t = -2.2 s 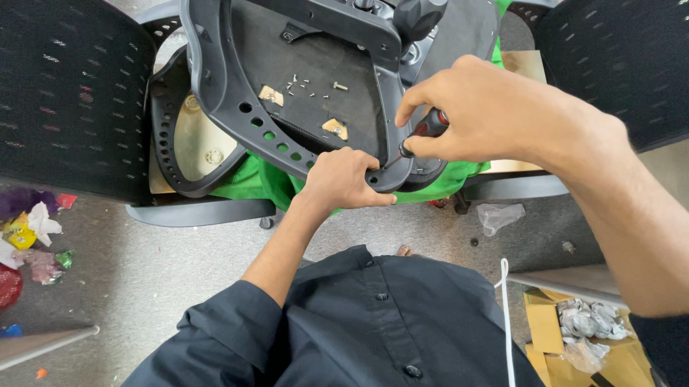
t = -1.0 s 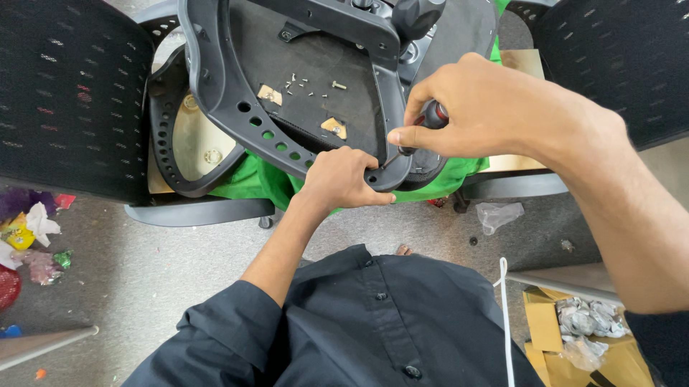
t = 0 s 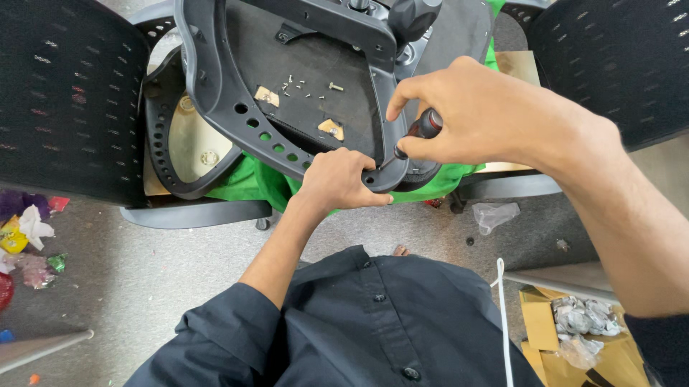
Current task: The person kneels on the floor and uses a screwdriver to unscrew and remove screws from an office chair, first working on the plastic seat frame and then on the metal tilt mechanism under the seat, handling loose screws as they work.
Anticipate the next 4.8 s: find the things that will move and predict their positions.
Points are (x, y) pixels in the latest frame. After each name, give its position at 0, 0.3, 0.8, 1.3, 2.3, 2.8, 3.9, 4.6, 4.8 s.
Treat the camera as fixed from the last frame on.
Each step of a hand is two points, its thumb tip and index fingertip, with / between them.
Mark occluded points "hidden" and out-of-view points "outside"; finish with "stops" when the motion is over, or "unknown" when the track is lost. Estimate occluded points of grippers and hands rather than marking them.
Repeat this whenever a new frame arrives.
red and black screwdriver: (421, 130) (425, 127) (421, 130) (431, 121) (419, 132) (432, 129) (464, 108) stops
small metal screw: hidden hidden hidden (377, 166) (374, 168) (375, 166) (377, 133) (367, 130) hidden
left hand: (388, 203)/(369, 172) (390, 204)/(369, 172) (389, 203)/(368, 170) (388, 199)/(367, 176) (400, 191)/(369, 167) (402, 191)/(369, 168) (398, 167)/(372, 169) (370, 137)/(367, 122) (357, 130)/(357, 121)
right hand: (409, 145)/(400, 116) (403, 152)/(405, 120) (420, 149)/(407, 121) (405, 138)/(433, 107) (400, 151)/(418, 110) (410, 143)/(426, 108) (447, 109)/(480, 69) (454, 104)/(484, 77) (455, 106)/(486, 78)

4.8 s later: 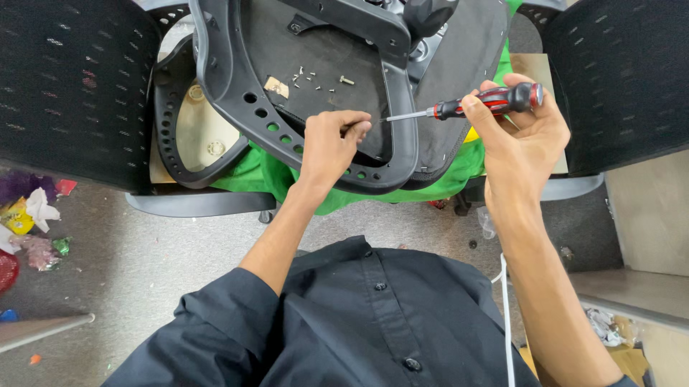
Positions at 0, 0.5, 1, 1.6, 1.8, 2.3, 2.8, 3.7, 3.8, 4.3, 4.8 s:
red and black screwdriver: (481, 103) (489, 107) (486, 103) (480, 108) (474, 109) (468, 107) (469, 105) (424, 99) (422, 97) (411, 90) (415, 84)
black plastic armrest frame with holes: (258, 120) (258, 120) (259, 109) (255, 112) (253, 110) (252, 114) (242, 114) (222, 121) (223, 122) (224, 121) (221, 126)
left hand: (367, 123)/(368, 114) (322, 89)/(322, 71) (420, 153)/(384, 155) (395, 198)/(363, 191) (387, 182)/(365, 176) (298, 154)/(258, 143) (286, 168)/(275, 154) (252, 182)/(247, 158) (251, 182)/(247, 158) (255, 170)/(252, 161) (255, 172)/(233, 158)
right hand: (470, 105)/(504, 79) (473, 107)/(506, 82) (471, 105)/(507, 80) (461, 112)/(496, 85) (455, 113)/(490, 86) (450, 111)/(484, 83) (450, 110)/(487, 80) (408, 105)/(434, 62) (407, 105)/(432, 62) (403, 108)/(404, 81) (411, 106)/(409, 77)

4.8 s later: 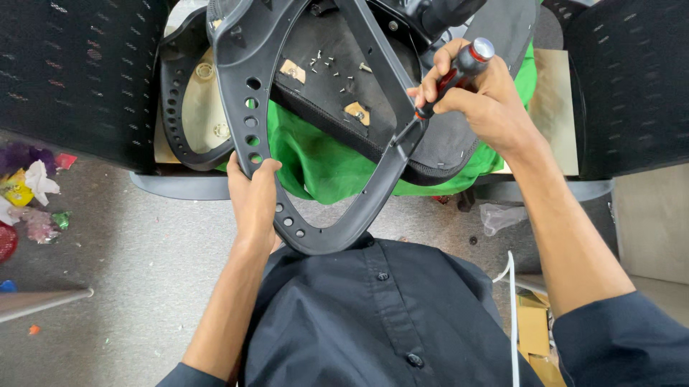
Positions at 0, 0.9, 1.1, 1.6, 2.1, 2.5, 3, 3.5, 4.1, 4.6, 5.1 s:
red and black screwdriver: (447, 83) (465, 87) (470, 90) (440, 88) (452, 84) (448, 74) (453, 69) (454, 73) (446, 81) (459, 96) (449, 110)
black plastic armrest frame with holes: (242, 113) (245, 116) (251, 115) (254, 113) stops
left hand: (273, 162)/(250, 147) (383, 137)/(393, 118) (400, 137)/(413, 123) (415, 138)/(417, 129) (418, 139)/(419, 125) (419, 138)/(417, 122) (419, 137)/(417, 120) (419, 139)/(414, 122) (425, 128)/(425, 121) (427, 141)/(421, 127) (422, 150)/(427, 140)
right hand: (440, 105)/(441, 75) (443, 80)/(455, 94) (442, 70)/(459, 99) (401, 89)/(425, 110) (416, 62)/(430, 100) (413, 57)/(426, 89) (409, 69)/(441, 91) (412, 78)/(448, 93) (406, 89)/(432, 105) (424, 63)/(440, 105) (408, 104)/(430, 130)

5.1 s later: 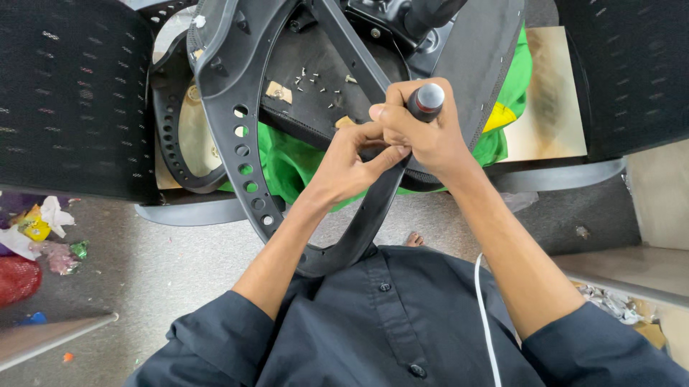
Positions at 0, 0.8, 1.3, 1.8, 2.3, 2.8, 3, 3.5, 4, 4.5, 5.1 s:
red and black screwdriver: (421, 110) (433, 99) (437, 97) (441, 98) (427, 96) (428, 103) (426, 98) (422, 99) (431, 81) stops
small metal screw: hidden hidden hidden hidden hidden (392, 150) (390, 147) (389, 147) (396, 131) stops
left hand: (403, 151)/(408, 140) (412, 147)/(403, 127) (413, 144)/(408, 125) (417, 144)/(411, 132) (407, 143)/(398, 119) (384, 173)/(358, 155) (388, 172)/(375, 163) (388, 167)/(366, 148) (398, 152)/(387, 121) stops
right hand: (379, 109)/(405, 132) (392, 84)/(416, 115) (400, 74)/(414, 109) (398, 91)/(428, 116) (405, 83)/(408, 100) (437, 72)/(426, 111) (441, 65)/(423, 91) (447, 61)/(414, 83) (466, 31)/(435, 60) (466, 33)/(438, 69) (445, 46)/(427, 84)

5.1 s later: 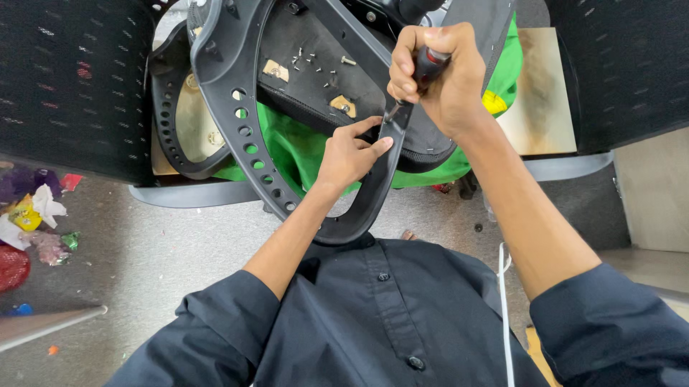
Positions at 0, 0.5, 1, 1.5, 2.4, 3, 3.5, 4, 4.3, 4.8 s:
red and black screwdriver: (423, 73) (420, 87) (433, 75) (425, 73) (414, 81) (406, 70) (409, 66) (400, 58) (407, 55) (419, 58)
right hand: (436, 35)/(417, 74) (434, 49)/(412, 99) (487, 22)/(438, 56) (452, 24)/(428, 56) (441, 37)/(417, 65) (376, 70)/(401, 29) (386, 73)/(401, 28) (385, 68)/(401, 41) (397, 66)/(399, 28) (393, 63)/(412, 37)

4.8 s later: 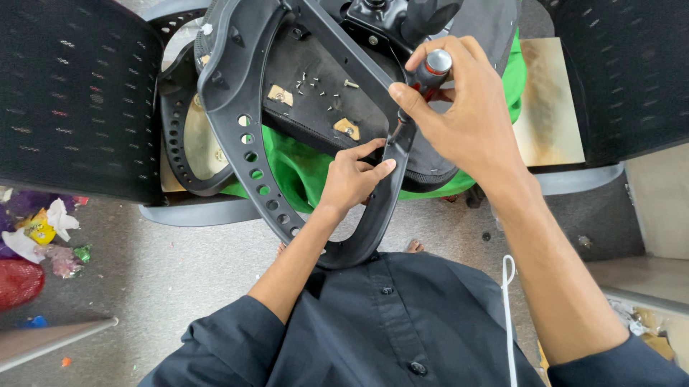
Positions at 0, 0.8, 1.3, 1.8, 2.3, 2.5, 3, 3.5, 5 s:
red and black screwdriver: (423, 86) (434, 88) (427, 86) (431, 89) (430, 92) (428, 95) (437, 94) (433, 89) (434, 103)
right hand: (398, 91)/(416, 66) (418, 78)/(434, 63) (424, 105)/(433, 57) (405, 98)/(426, 76) (408, 106)/(422, 77) (402, 109)/(419, 80) (413, 101)/(430, 81) (420, 101)/(433, 66) (411, 119)/(429, 81)

